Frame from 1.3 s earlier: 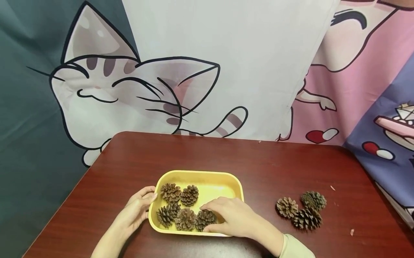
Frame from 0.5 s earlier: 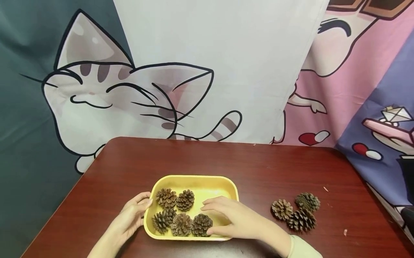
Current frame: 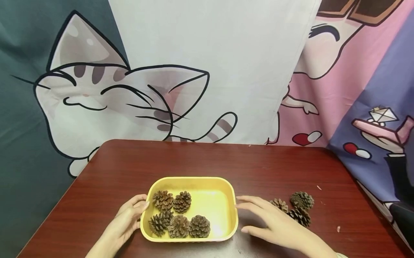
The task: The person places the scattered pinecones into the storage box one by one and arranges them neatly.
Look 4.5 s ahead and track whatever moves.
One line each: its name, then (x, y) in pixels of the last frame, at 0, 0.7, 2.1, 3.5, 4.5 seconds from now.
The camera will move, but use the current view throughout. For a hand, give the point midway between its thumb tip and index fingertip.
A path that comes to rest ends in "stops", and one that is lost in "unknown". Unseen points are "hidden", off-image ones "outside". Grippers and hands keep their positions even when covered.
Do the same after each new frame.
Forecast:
light brown pinecone: (279, 205) (278, 208) (276, 205) (221, 189) (202, 202)
right hand: (238, 221) (272, 207) (272, 206) (218, 192) (198, 204)

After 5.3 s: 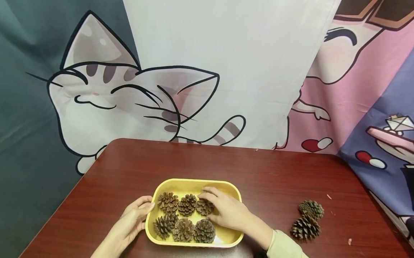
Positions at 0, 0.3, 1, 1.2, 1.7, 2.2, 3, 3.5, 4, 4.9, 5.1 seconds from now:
large dark brown pinecone: (305, 229) (305, 229) (305, 229) (305, 229) (305, 229) (305, 229) (303, 226) (300, 224) (277, 212) (232, 213) (229, 217)
right hand: (202, 208) (202, 207) (240, 208) (252, 209) (279, 223) (298, 231) (299, 229) (293, 225) (271, 214) (227, 216) (224, 221)

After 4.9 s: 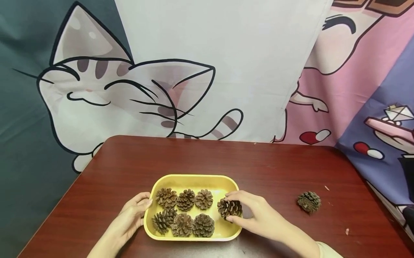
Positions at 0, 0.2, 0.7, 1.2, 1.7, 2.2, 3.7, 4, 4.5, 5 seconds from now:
large dark brown pinecone: (230, 208) (227, 212) (224, 221) stops
dark greenish pinecone: (309, 202) (309, 202) (309, 202) (309, 202) (309, 202) (309, 202) (309, 202) (310, 203) (308, 205) (297, 198)
right hand: (226, 211) (222, 216) (218, 224) (217, 225) (226, 219) (253, 211) (314, 197) (310, 198) (309, 205) (298, 201)

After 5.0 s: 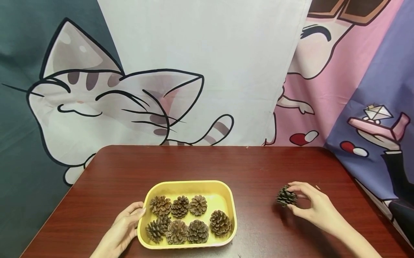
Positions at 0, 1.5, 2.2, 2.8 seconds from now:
dark greenish pinecone: (287, 197) (215, 195) (215, 200) (217, 201)
right hand: (289, 200) (217, 199) (213, 203) (217, 199)

